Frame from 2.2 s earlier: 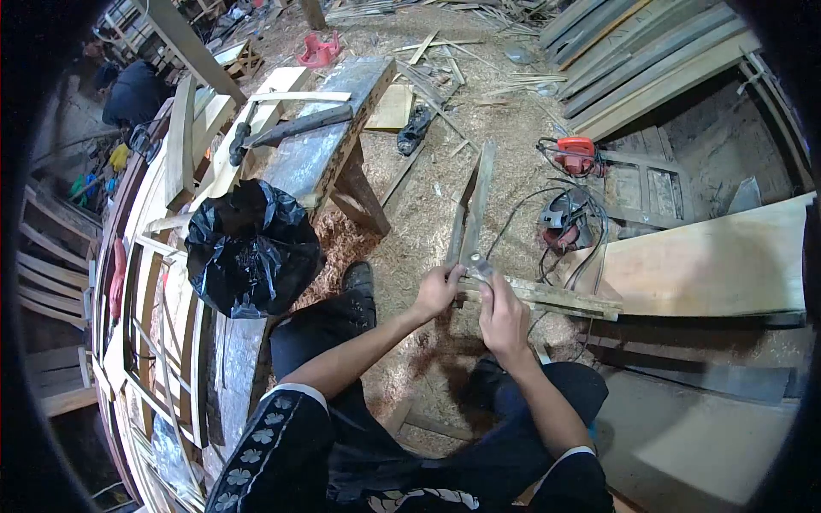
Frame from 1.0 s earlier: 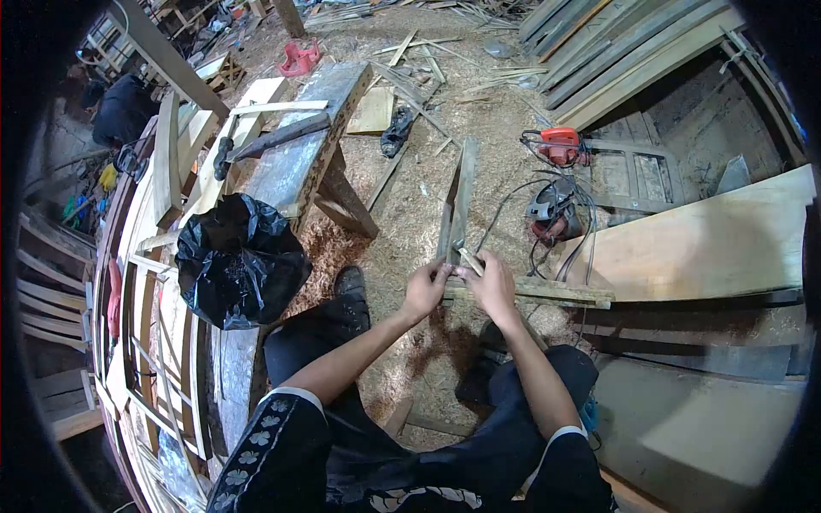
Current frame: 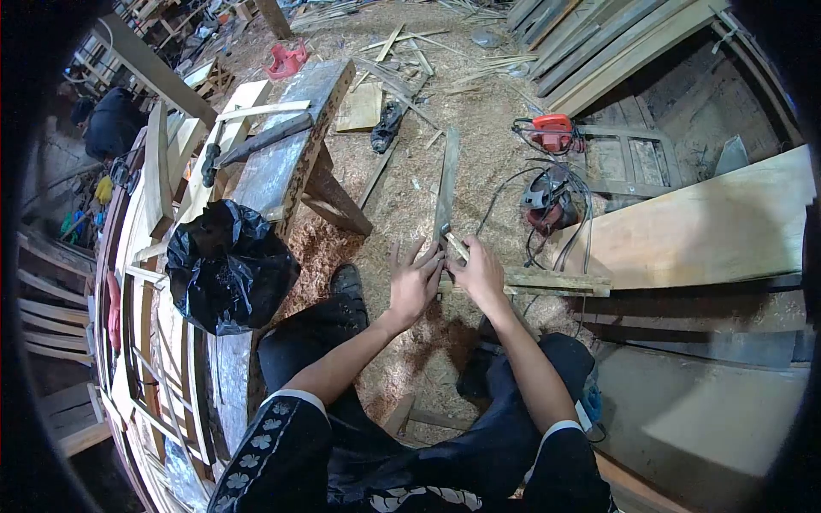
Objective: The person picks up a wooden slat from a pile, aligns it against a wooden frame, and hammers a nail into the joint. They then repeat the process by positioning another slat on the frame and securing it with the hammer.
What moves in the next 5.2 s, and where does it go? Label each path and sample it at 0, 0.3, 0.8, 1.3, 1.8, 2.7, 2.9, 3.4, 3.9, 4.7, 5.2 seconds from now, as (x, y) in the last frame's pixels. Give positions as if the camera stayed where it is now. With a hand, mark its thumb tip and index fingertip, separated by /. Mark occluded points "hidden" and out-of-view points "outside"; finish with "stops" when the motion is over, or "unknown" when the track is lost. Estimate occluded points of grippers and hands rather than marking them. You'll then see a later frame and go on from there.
small hammer with wooden handle: (457, 245) (461, 247) (459, 255) (459, 253) (455, 253) (459, 279) (462, 268) (462, 264) (467, 265) (473, 259) (466, 263)
right hand: (451, 261)/(466, 237) (455, 256)/(468, 243) (454, 262)/(466, 253) (457, 261)/(466, 247) (452, 259)/(461, 249) (463, 291)/(469, 273) (465, 282)/(472, 265) (461, 288)/(464, 257) (467, 290)/(468, 260) (472, 284)/(478, 256) (466, 285)/(469, 256)

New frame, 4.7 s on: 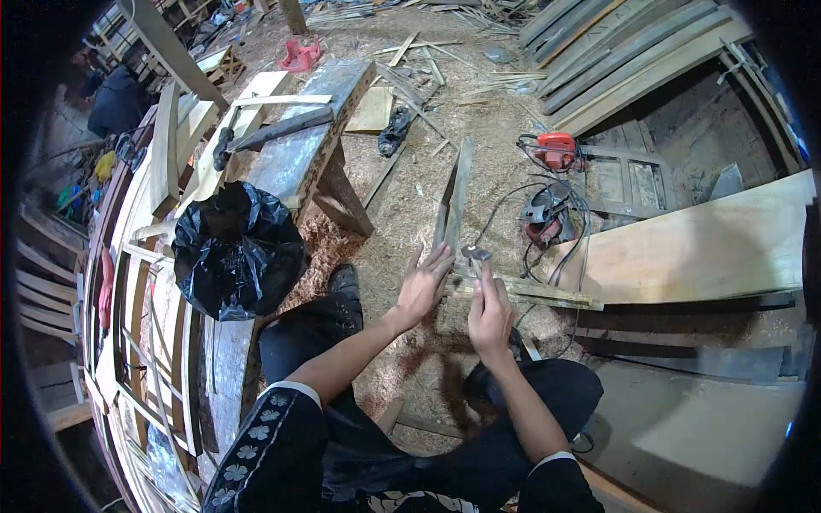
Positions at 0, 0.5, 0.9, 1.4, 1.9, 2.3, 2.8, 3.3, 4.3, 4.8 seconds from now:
small hammer with wooden handle: (481, 263) (475, 266) (467, 266) (472, 266) (472, 267) (468, 266) (465, 266) (474, 256) (482, 260) (483, 271)
right hand: (478, 287)/(486, 260) (473, 288)/(478, 260) (468, 289)/(474, 261) (468, 290)/(477, 260) (469, 291)/(477, 260) (470, 292)/(474, 260) (469, 289)/(474, 261) (465, 268)/(480, 256) (486, 271)/(488, 265) (482, 289)/(487, 268)

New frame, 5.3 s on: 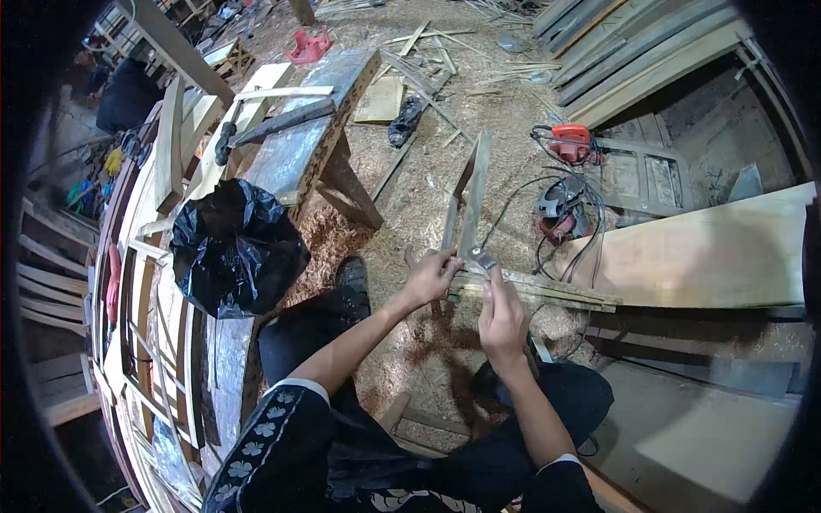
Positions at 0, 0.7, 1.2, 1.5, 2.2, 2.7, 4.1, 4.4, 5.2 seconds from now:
right hand: (487, 287)/(493, 261) (483, 289)/(488, 262) (482, 288)/(487, 263) (484, 286)/(490, 259) (484, 291)/(491, 266) (494, 285)/(499, 259) (473, 266)/(491, 261) stops

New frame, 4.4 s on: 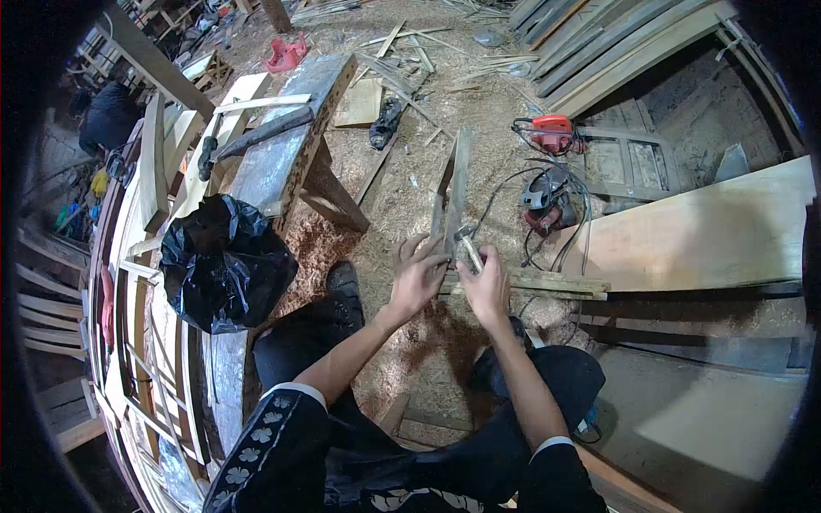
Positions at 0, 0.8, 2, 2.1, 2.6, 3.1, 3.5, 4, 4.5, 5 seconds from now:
small hammer with wooden handle: (472, 253) (467, 249) (469, 258) (473, 260) (475, 274) (480, 274) (466, 270) (464, 269) (466, 270) (475, 269)
right hand: (460, 262)/(479, 253) (457, 261)/(476, 247) (464, 263)/(478, 254) (468, 264)/(482, 257) (473, 279)/(483, 274) (476, 290)/(482, 269) (470, 285)/(477, 262) (470, 285)/(473, 267) (472, 288)/(477, 267) (478, 288)/(482, 263)

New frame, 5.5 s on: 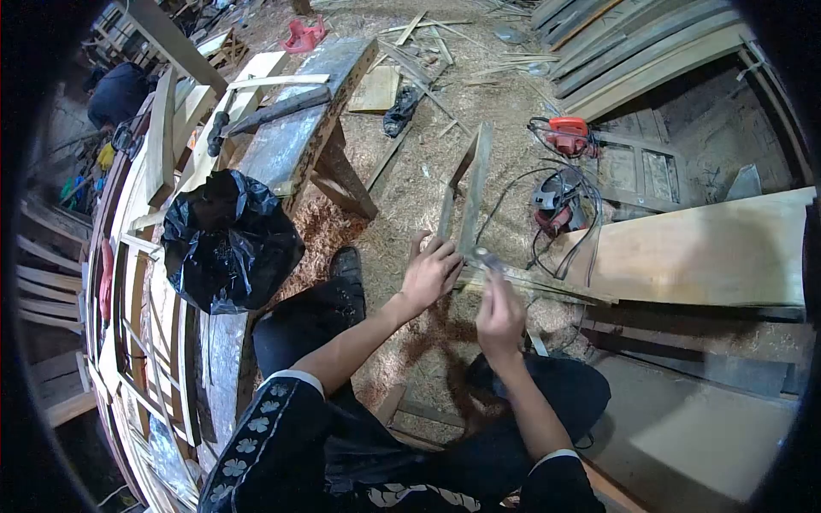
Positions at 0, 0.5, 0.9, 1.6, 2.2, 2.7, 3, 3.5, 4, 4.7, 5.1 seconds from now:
small hammer with wooden handle: (490, 264) (492, 267) (483, 262) (515, 247) (490, 248) (480, 242) (483, 244) (482, 242) (484, 244) (478, 268) (479, 270)
left hand: (460, 265)/(461, 259) (458, 271)/(459, 260) (455, 266)/(457, 254) (458, 264)/(454, 257) (463, 295)/(445, 247) (457, 293)/(434, 245) (458, 295)/(437, 247) (457, 290)/(441, 246) (451, 252)/(445, 251) (453, 253)/(447, 247) (451, 252)/(444, 226)
right hand: (488, 285)/(494, 261) (488, 287)/(495, 262) (483, 284)/(491, 257) (502, 254)/(513, 251) (478, 258)/(496, 248) (473, 254)/(490, 239) (478, 256)/(492, 241) (476, 257)/(491, 240) (478, 258)/(494, 242) (476, 279)/(485, 272) (478, 281)/(484, 273)

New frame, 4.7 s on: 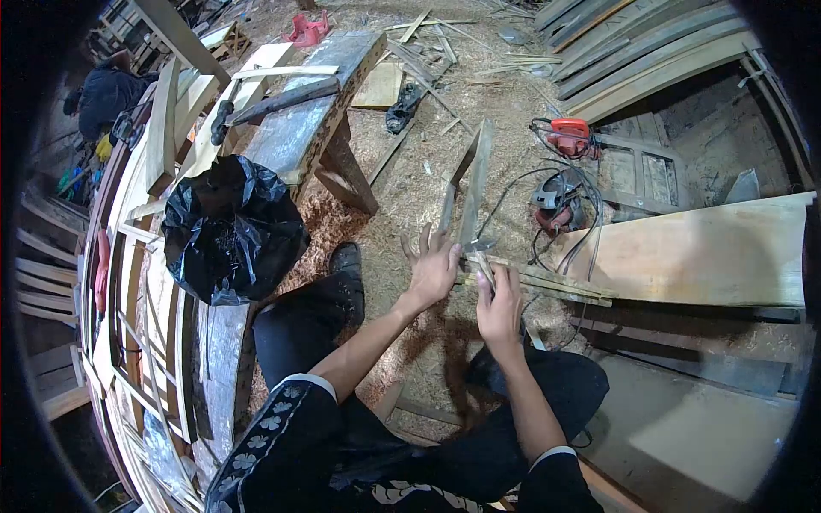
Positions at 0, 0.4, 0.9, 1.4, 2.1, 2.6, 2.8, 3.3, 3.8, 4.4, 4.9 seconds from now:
small hammer with wooden handle: (484, 263) (485, 265) (487, 265) (495, 261) (497, 258) (498, 260) (500, 261) (500, 263) (504, 261) (514, 273) (519, 287)
thin pale wooden slat: (535, 273) (536, 272) (534, 272) (536, 272) (538, 271) (539, 271) (538, 272) (539, 272) (540, 271) (541, 272) (549, 282)
left hand: (457, 248)/(451, 243) (456, 248)/(449, 222) (458, 249)/(459, 222) stops
right hand: (483, 274)/(491, 267) (484, 276)/(490, 268) (485, 278)/(493, 263) (494, 282)/(502, 261) (488, 282)/(499, 254) (492, 281)/(501, 256) (492, 281)/(502, 258) (488, 280)/(498, 255) (494, 283)/(505, 257) (502, 290)/(512, 268) (499, 313)/(513, 296)

